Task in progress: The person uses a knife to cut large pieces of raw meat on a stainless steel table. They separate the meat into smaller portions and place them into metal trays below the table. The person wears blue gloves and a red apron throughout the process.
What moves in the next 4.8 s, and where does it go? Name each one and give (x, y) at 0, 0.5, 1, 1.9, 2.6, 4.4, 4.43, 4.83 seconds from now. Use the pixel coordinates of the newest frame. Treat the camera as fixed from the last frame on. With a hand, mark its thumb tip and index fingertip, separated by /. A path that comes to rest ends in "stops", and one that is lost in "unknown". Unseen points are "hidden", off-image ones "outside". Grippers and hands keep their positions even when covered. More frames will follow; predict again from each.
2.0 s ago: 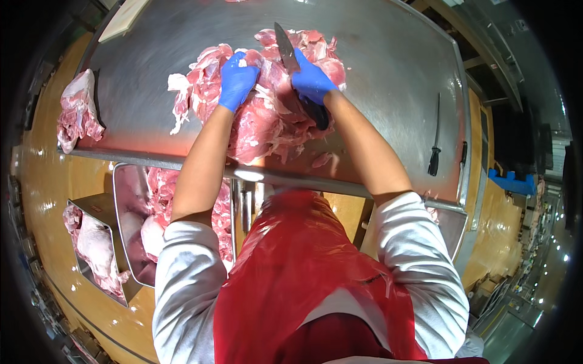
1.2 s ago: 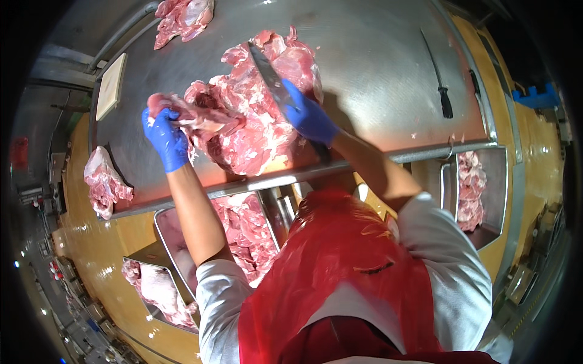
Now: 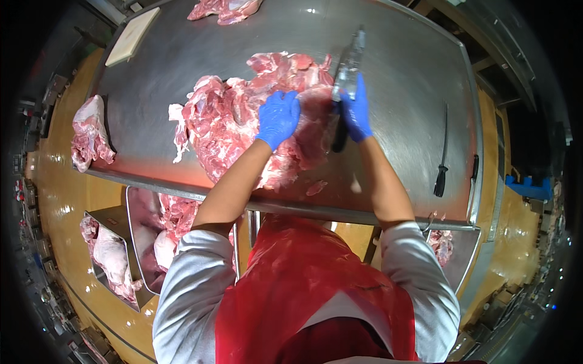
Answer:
large black-handled knife: (346, 86) (307, 83) (333, 76) (357, 102) (308, 82) (273, 82) (273, 90) (287, 131)
large ragged slab of meat: (255, 123) (246, 128) (257, 130) (259, 125) (244, 138) (259, 132) (257, 131) (262, 133)
left hand: (297, 102)/(293, 94) (204, 141)/(200, 140) (201, 139)/(181, 138) (308, 67)/(313, 50) (239, 86)/(233, 87) (253, 78)/(254, 73) (252, 77)/(253, 73) (234, 63)/(235, 63)
right hand: (342, 91)/(355, 75) (305, 94)/(314, 70) (327, 85)/(334, 64) (350, 102)/(367, 93) (303, 92)/(316, 72) (273, 86)/(274, 69) (273, 90)/(273, 72) (304, 151)/(288, 119)

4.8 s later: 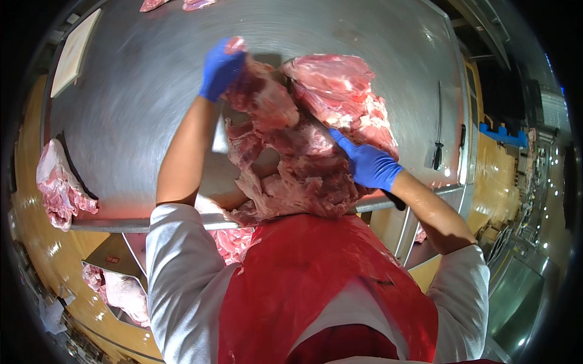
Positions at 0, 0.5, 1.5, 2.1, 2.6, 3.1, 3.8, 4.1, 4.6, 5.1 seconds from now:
large black-handled knife: (335, 138) (410, 82) (356, 82) (329, 100) (370, 99) (394, 102) (400, 114) (398, 105) (332, 117) (380, 160)
large ragged slab of meat: (305, 141) (329, 138) (320, 158) (295, 150) (312, 147) (300, 137) (316, 146) (316, 147) (309, 163) (314, 166)
left hand: (251, 51)/(248, 51) (313, 132)/(301, 107) (298, 212)/(261, 216) (250, 150)/(216, 141) (326, 178)/(321, 168) (294, 193)/(282, 178) (311, 71)/(304, 67) (312, 96)/(314, 86) (308, 130)/(309, 95) (284, 117)/(281, 99)
right hand: (356, 160)/(334, 124) (406, 91)/(406, 91) (358, 95)/(355, 88) (334, 120)/(334, 103) (367, 111)/(366, 107) (389, 97)/(387, 104) (396, 105)/(395, 110) (396, 106)/(395, 102) (331, 123)/(327, 104) (402, 174)/(378, 145)

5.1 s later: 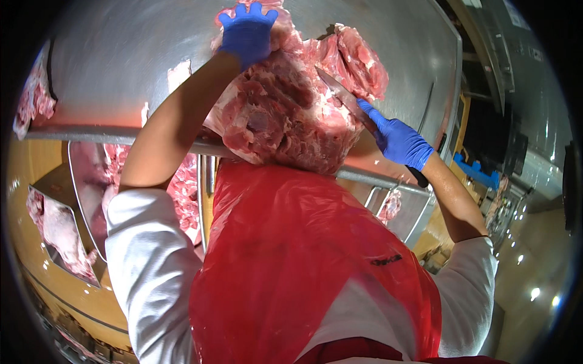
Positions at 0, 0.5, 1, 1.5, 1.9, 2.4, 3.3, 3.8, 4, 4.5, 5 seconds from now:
large black-handled knife: (360, 116) (350, 116) (358, 132) (337, 106) (342, 114) (334, 129) (274, 50) (299, 28) (294, 43) (311, 30) (373, 130)
large ragged slab of meat: (287, 100) (272, 96) (262, 80) (250, 64) (232, 62) (229, 61) (242, 59) (249, 62) (231, 61) (204, 81) (192, 50)
left hand: (272, 42)/(276, 22) (290, 145)/(294, 130) (269, 123)/(276, 106) (291, 122)/(297, 98) (305, 122)/(310, 111) (315, 112)/(324, 105) (329, 120)/(357, 90) (303, 113)/(332, 64) (255, 120)/(268, 66) (217, 167)/(233, 125) (266, 119)/(271, 89)
right hand: (381, 138)/(362, 99) (362, 131)/(347, 100) (365, 142)/(356, 118) (356, 125)/(345, 108) (359, 128)/(353, 115) (335, 134)/(334, 115) (285, 92)/(274, 81) (282, 47)/(283, 40) (289, 62)/(293, 53) (323, 21)/(313, 33) (369, 133)/(363, 139)

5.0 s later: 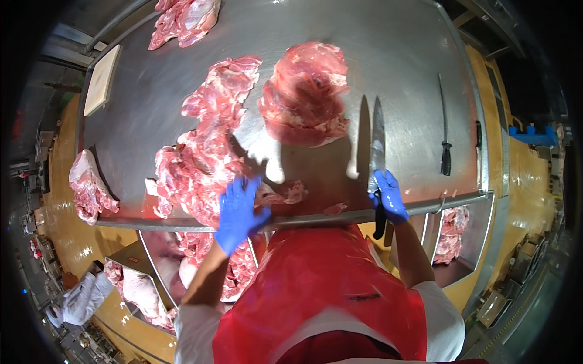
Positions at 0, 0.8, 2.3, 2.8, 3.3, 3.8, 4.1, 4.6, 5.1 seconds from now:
large black-handled knife: (378, 164) (317, 52) (325, 159) (322, 164) (336, 142) (338, 155) (343, 167) (380, 164) (401, 161)
large ragged slab of meat: (205, 150) (204, 171) stops
rounded cut of meat: (305, 94) (323, 101) (317, 133) (317, 128) (325, 121) (342, 126) (334, 136) (348, 160) (306, 131)
fatty meat trimming: hidden hidden hidden hidden hidden (322, 165) (308, 169) (436, 111) hidden
left hand: (266, 199)/(259, 173) (316, 133)/(283, 118) (298, 166)/(294, 167) (290, 169)/(285, 168) (309, 162)/(298, 156) (308, 161)/(306, 160) (290, 161)/(291, 165) (427, 132)/(422, 124) (273, 87)/(271, 88)
right hand: (374, 169)/(371, 177) (313, 50)/(311, 57) (339, 166)/(335, 155) (343, 171)/(323, 160) (361, 156)/(343, 143) (354, 154)/(333, 144) (347, 171)/(330, 162) (396, 184)/(387, 155) (398, 168)/(396, 168)

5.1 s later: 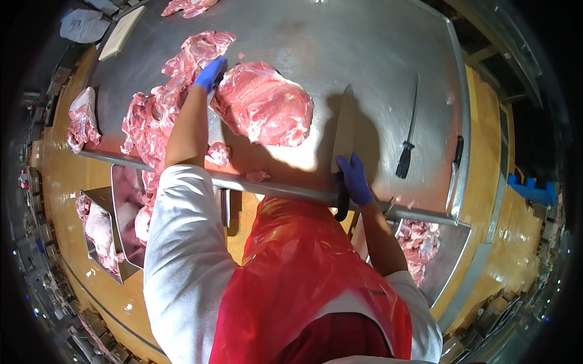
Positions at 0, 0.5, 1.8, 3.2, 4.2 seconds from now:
large black-handled knife: (344, 150) (329, 133) (150, 200) (281, 155) (339, 147)
large ragged slab of meat: (164, 105) (164, 105) (164, 105) (164, 105) (174, 116)
rounded cut of meat: (262, 105) (275, 151) (142, 224) hidden hidden
small meat scrap: (258, 176) hidden (224, 154) hidden hidden
left hand: (233, 57)/(236, 59) (257, 129)/(272, 127) (180, 218)/(180, 224) (309, 176)/(304, 180) (175, 122)/(165, 112)
right hand: (338, 156)/(337, 157) (328, 140)/(318, 136) (221, 175)/(215, 163) (401, 213)/(406, 203) (332, 158)/(333, 162)

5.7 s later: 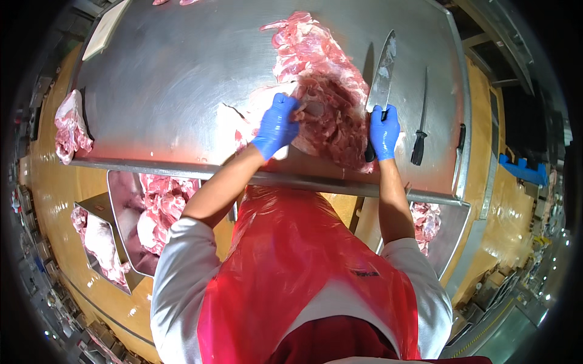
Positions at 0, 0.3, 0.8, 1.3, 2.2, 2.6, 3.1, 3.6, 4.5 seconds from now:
large black-handled knife: (380, 93) (343, 104) (290, 133) (312, 150) (327, 94) (331, 162) (303, 122) (351, 124) (298, 129)
large ragged slab of meat: (314, 100) (317, 96) (319, 108) (296, 102) (310, 94) (311, 96) (315, 95) (319, 95) (310, 92)
left hand: (297, 117)/(303, 107) (294, 109)/(294, 109) (288, 98)/(291, 96) (252, 72)/(254, 61) (292, 93)/(284, 92) (279, 98)/(276, 101) (291, 98)/(287, 102) (291, 119)/(299, 101) (277, 80)/(277, 79)
right hand: (377, 104)/(380, 109) (341, 134)/(345, 130) (291, 148)/(307, 120) (309, 177)/(324, 151) (327, 108)/(342, 86) (340, 202)/(346, 160) (310, 156)/(317, 124) (347, 149)/(367, 126) (302, 155)/(309, 122)

